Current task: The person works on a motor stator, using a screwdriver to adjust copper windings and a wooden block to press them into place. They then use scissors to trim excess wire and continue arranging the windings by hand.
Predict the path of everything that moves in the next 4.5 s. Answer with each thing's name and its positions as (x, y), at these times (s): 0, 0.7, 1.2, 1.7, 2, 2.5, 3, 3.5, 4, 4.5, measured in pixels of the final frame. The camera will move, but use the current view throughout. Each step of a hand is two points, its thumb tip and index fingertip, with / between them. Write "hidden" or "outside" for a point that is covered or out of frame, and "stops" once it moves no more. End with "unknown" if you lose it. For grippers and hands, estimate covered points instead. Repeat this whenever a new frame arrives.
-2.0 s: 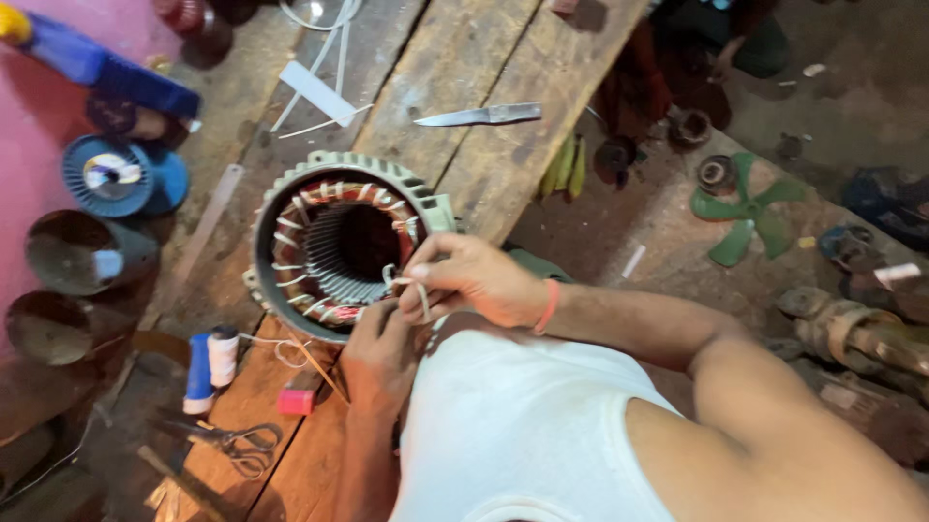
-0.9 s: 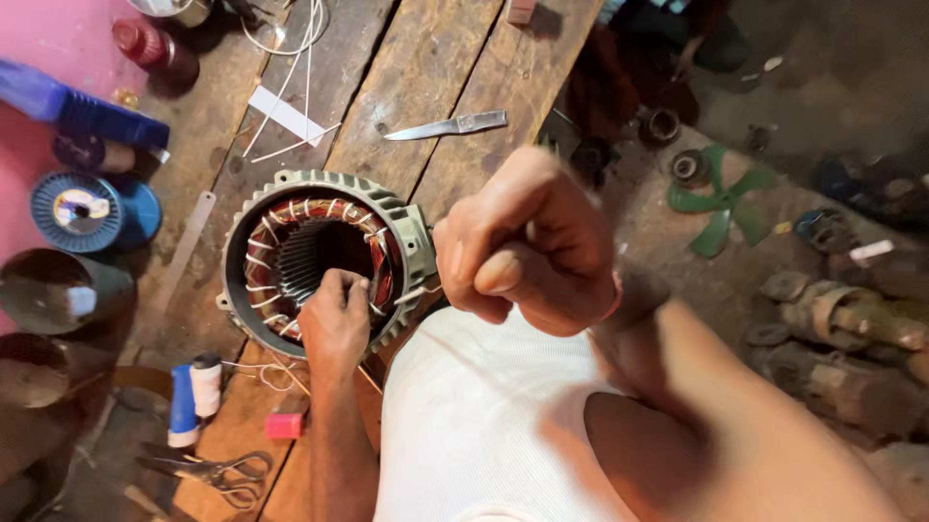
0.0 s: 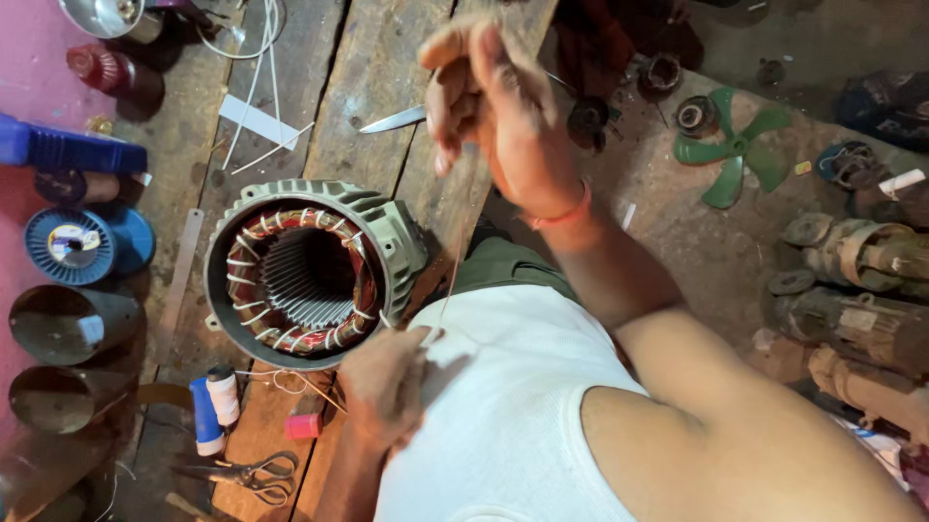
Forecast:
motor stator with copper windings: (308, 276) (308, 276) (308, 276) (292, 284) (293, 271) (287, 264) (275, 263) (282, 305) (292, 344) (328, 332)
white lacing cord: (449, 290) (386, 303) (370, 332) hidden hidden hidden hidden hidden hidden hidden
small hammer: hidden (333, 394) (372, 372) (349, 401) (376, 332) (307, 308) (262, 303) (297, 437) (338, 402) (354, 392)
left hand: (426, 345)/(431, 334) (493, 327)/(494, 292) (376, 361)/(339, 374) (369, 407)/(340, 422) (410, 339)/(342, 346) (315, 304)/(258, 295) (287, 311)/(242, 293) (326, 420)/(274, 446) (331, 379)/(305, 384) (288, 369)/(273, 352)
right hand: (493, 46)/(434, 77) (420, 303)/(413, 311) (388, 344)/(371, 349) (362, 320)/(381, 314) (359, 297)/(385, 281) (377, 268)/(389, 247) (368, 265)/(385, 248) (363, 297)/(398, 281) (385, 361)/(417, 338) (388, 375)/(425, 363)

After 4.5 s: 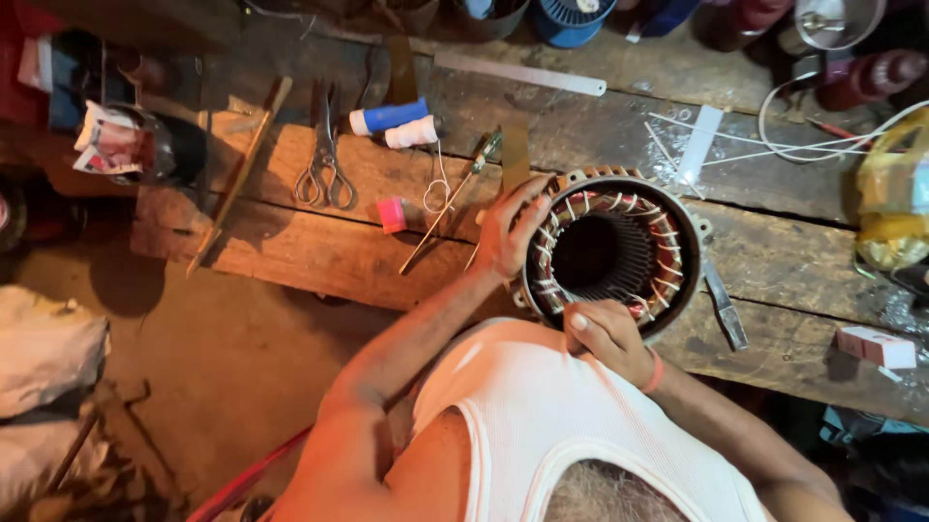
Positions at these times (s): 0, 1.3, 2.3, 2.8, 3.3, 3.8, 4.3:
motor stator with copper windings: (610, 254) (626, 222) (621, 221) (640, 223) stops
white lacing cord: hidden (622, 254) (613, 253) (644, 305) (660, 359) (647, 310) (562, 289)
green-handled screwdriver: (467, 180) (469, 261) (489, 298) (454, 169) (463, 182) stops
left hand: (542, 201)/(544, 179) (494, 291)/(521, 218) (521, 318)/(539, 292) (477, 154)/(472, 152) (613, 338)/(641, 307) (611, 312)/(624, 324) (527, 170)/(537, 123)
right hand: (574, 315)/(579, 344) (630, 225)/(635, 222) (636, 218)/(629, 224) (701, 328)/(662, 341) (701, 429)/(695, 412) (805, 281)/(785, 257) (608, 332)/(584, 327)

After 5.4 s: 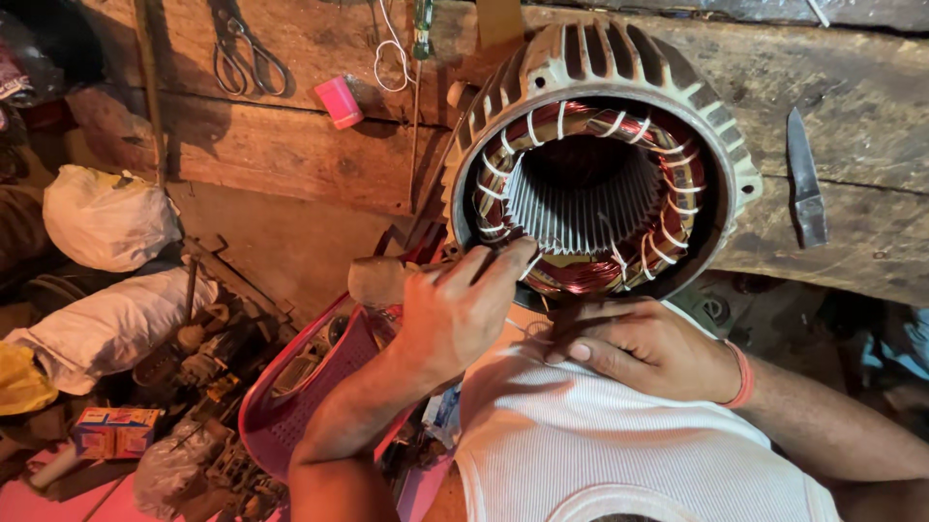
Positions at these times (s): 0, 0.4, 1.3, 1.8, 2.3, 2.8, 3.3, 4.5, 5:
motor stator with copper windings: (595, 174) (598, 174) (593, 190) (591, 197) (593, 198) (595, 201) (585, 206) (579, 182) (591, 239)
white lacing cord: (523, 322) (523, 325) (528, 335) (524, 333) (527, 334) (526, 333) (519, 332) (497, 326) (526, 357)
left hand: (506, 272)/(527, 238) (512, 270)/(535, 238) (537, 265)/(550, 241) (519, 255)/(546, 223) (530, 262)/(542, 244) (532, 260)/(544, 245) (552, 236)/(554, 229) (533, 205)/(544, 203) (535, 262)/(541, 246)
right hand: (578, 353)/(557, 353) (574, 357)/(554, 352) (571, 369)/(554, 362) (571, 367)/(553, 362) (570, 369)/(554, 364) (569, 368)/(552, 363) (560, 407)/(529, 374) (537, 456)/(500, 397) (596, 442)/(539, 390)

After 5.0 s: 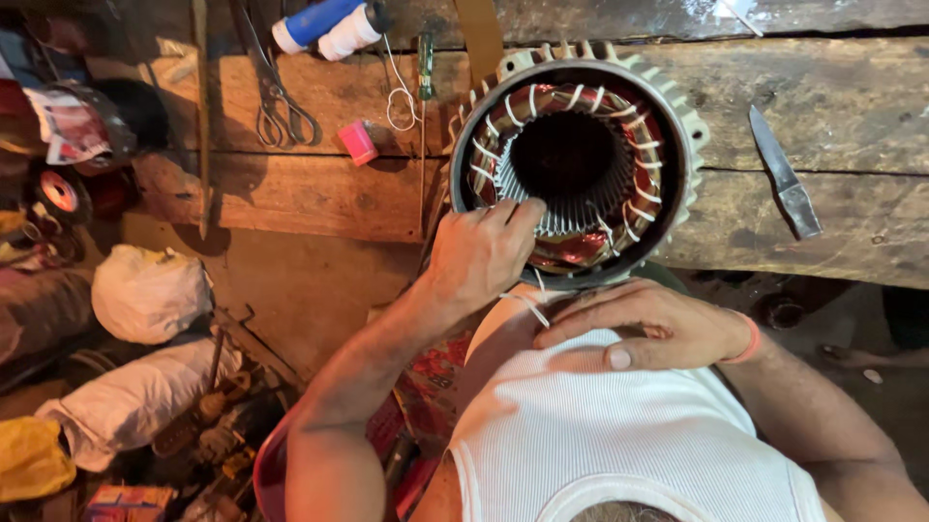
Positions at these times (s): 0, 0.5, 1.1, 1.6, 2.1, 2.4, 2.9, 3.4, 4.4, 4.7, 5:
motor stator with copper windings: (573, 171) (575, 141) (585, 168) (562, 173) (545, 185) (540, 228) (540, 228) (544, 220) (469, 280) stops
white lacing cord: (534, 307) (537, 300) (532, 311) (523, 295) (541, 280) (566, 273) (596, 275) (562, 399) (574, 299) (571, 300) (567, 283)
left hand: (533, 226)/(537, 209) (541, 237)/(549, 208) (557, 226)/(563, 212) (547, 217)/(548, 215) (562, 213)/(583, 205) (552, 231)/(556, 216) (550, 276)/(566, 275) (589, 237)/(576, 229) (679, 508)/(664, 465) outside/(700, 511) (759, 257)/(806, 251)
right hand: (607, 365)/(550, 338) (623, 356)/(556, 335) (609, 396)/(548, 348) (561, 379)/(528, 339) (560, 294)/(544, 276) (589, 298)/(577, 289) (665, 305)/(648, 295) outside (593, 307)/(587, 323) (567, 331)/(547, 315) (583, 332)/(565, 306)

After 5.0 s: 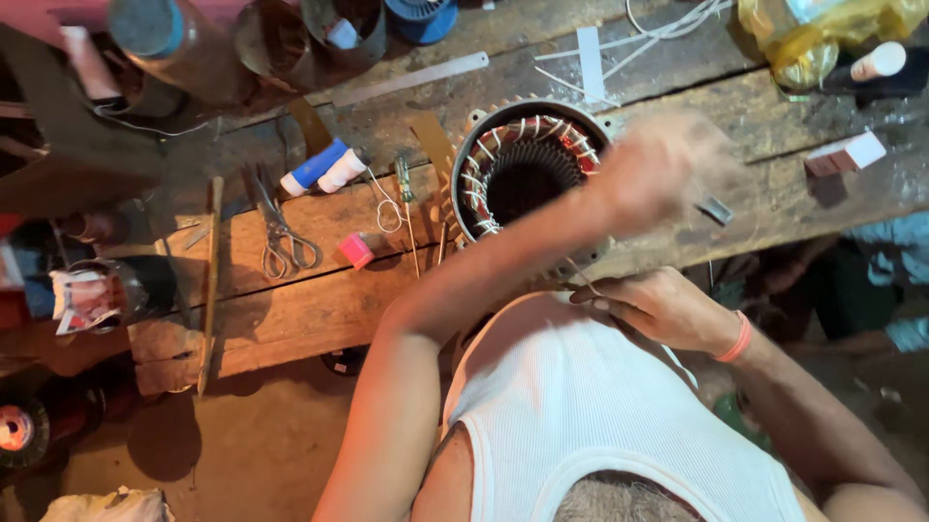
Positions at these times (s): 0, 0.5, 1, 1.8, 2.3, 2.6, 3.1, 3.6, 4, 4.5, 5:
motor stator with copper windings: (531, 186) (524, 216) (538, 208) (572, 174) (567, 161) (583, 156) (603, 140) (599, 147) (601, 146) (577, 164) (576, 172)
white lacing cord: (584, 276) (574, 272) (575, 261) (585, 275) (588, 257) (595, 224) (617, 217) (616, 221) (619, 216) (603, 234) (599, 231)
small hammer: (443, 244) (443, 244) (443, 244) (439, 238) (463, 272) (535, 292) (542, 283) (557, 299) (568, 158) (570, 236) (529, 220)
left hand: (708, 188)/(731, 173) (609, 166)/(597, 166) (616, 177)/(610, 173) (449, 246)/(435, 237) (479, 296)/(476, 289) (537, 303)/(536, 306) (553, 292)/(545, 308) (569, 259)/(552, 276) (564, 192)/(541, 211) (567, 209)/(547, 246) (519, 236)/(515, 270)
right hand: (610, 311)/(588, 295) (591, 292)/(564, 268) (591, 274)/(578, 261) (595, 291)/(576, 277) (610, 276)/(600, 283) (613, 277)/(622, 273) (634, 275)/(644, 268) (648, 274)/(660, 263) (654, 265)/(671, 253) (645, 271)/(656, 266) (631, 286)/(640, 281)

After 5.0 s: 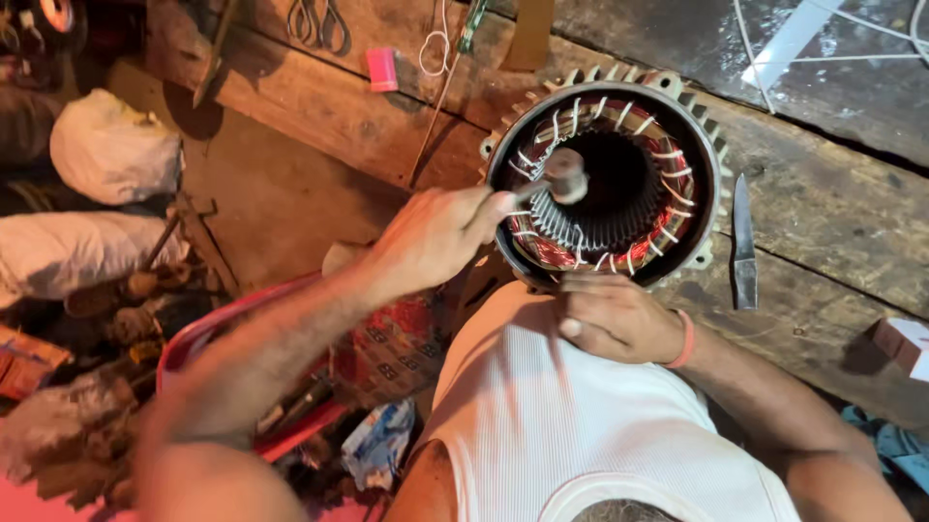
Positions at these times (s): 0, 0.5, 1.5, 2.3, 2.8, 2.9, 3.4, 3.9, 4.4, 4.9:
motor stator with copper windings: (602, 183) (590, 197) (570, 220) (574, 213) stops
white lacing cord: (578, 258) (564, 265) (504, 329) (526, 254) (523, 254) (521, 255) (526, 255) (526, 251) stops
small hammer: (534, 188) (492, 281) (460, 150) (409, 181) stops
green-handled screwdriver: (457, 64) (457, 64) (457, 64) (212, 117) (359, 260) (378, 254) (370, 296) (338, 323) (340, 364) (347, 334)
left hand: (496, 207)/(479, 231) (462, 296)/(451, 297) (458, 160)/(447, 158) (240, 164)/(257, 125) (300, 314)/(387, 296) (324, 315)/(403, 299) (343, 356)/(379, 344) (320, 375)/(361, 357) (304, 423)/(355, 380) (315, 383)/(359, 363)
right hand: (555, 333)/(573, 331) (596, 185)/(585, 217) (487, 245)/(475, 255) (550, 228)/(540, 213) (551, 228)/(542, 210) (555, 231)/(543, 212) (555, 228)/(550, 211) (554, 224)/(548, 208) (559, 219)/(548, 201) (553, 212)/(552, 197)

